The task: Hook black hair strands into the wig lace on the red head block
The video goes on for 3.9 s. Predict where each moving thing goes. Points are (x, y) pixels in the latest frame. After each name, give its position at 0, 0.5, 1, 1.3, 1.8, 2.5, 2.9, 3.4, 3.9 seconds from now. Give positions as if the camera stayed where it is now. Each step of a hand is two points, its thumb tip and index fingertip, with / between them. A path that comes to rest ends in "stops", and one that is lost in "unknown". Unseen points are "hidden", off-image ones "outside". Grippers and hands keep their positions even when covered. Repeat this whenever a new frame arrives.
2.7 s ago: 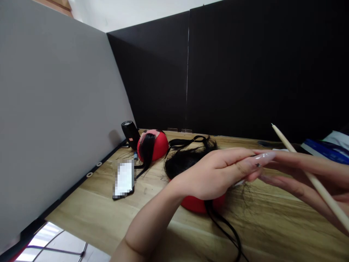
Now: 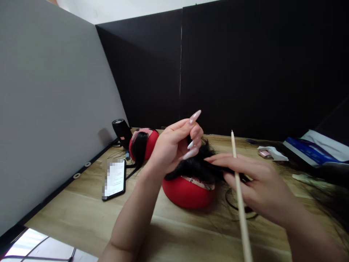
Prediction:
wooden-handled hook needle: (239, 195) (250, 195) (262, 194) (263, 198) (287, 178) (271, 199) (284, 198) (281, 197) (279, 201)
long lock of black hair: (218, 169) (161, 148) (189, 182) (194, 179) (209, 182) (201, 193) (216, 181) (218, 183) (220, 183)
left hand: (194, 119)/(192, 136) (163, 112)/(157, 134) (221, 147)/(209, 167) (220, 141)/(212, 162) (207, 130)/(195, 153) (227, 165)/(220, 184) (148, 180)/(144, 165) (123, 196)/(119, 187) (134, 196)/(133, 182)

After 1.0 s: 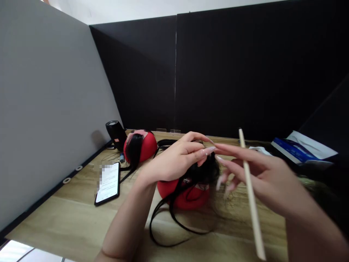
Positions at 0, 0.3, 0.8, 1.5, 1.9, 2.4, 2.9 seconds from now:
wooden-handled hook needle: (250, 192) (251, 196) (273, 177) (258, 196) (269, 195) (267, 194) (265, 197)
long lock of black hair: (183, 183) (188, 180) (201, 182) (195, 193) (209, 181) (211, 183) (213, 183)
left hand: (213, 149)/(202, 168) (212, 143)/(205, 163) (199, 132)/(188, 155) (219, 166)/(212, 184) (143, 183)/(139, 168) (117, 200)/(113, 191) (129, 200)/(128, 185)
right hand: (221, 162)/(214, 147) (214, 158)/(204, 150) (251, 166)/(252, 156) (214, 165)/(210, 177) (226, 159)/(224, 168) (233, 156)/(228, 160) (230, 162)/(225, 169)

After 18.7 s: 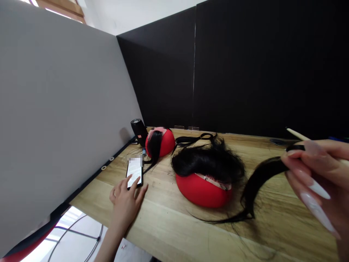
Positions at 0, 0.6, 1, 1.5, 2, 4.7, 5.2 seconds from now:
wooden-handled hook needle: hidden (322, 167) (314, 171) (312, 170) (312, 172) hidden hidden
long lock of black hair: hidden (245, 172) (243, 171) (242, 171) (243, 172) hidden (262, 180)
left hand: (143, 187)/(140, 178) (142, 187)/(140, 180) (142, 187)/(140, 179) (142, 187)/(139, 178) (142, 187)/(140, 180) (229, 155)/(227, 166) (246, 167)/(247, 146)

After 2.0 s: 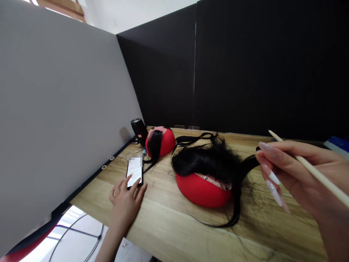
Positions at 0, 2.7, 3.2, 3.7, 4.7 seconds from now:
wooden-handled hook needle: (315, 172) hidden hidden (316, 170) (328, 150)
long lock of black hair: (243, 171) hidden (263, 180) (250, 173) (251, 169)
left hand: (142, 186)/(140, 179) (229, 154)/(228, 165) (246, 166)/(247, 145) (246, 169)/(236, 187) (140, 189)/(136, 180)

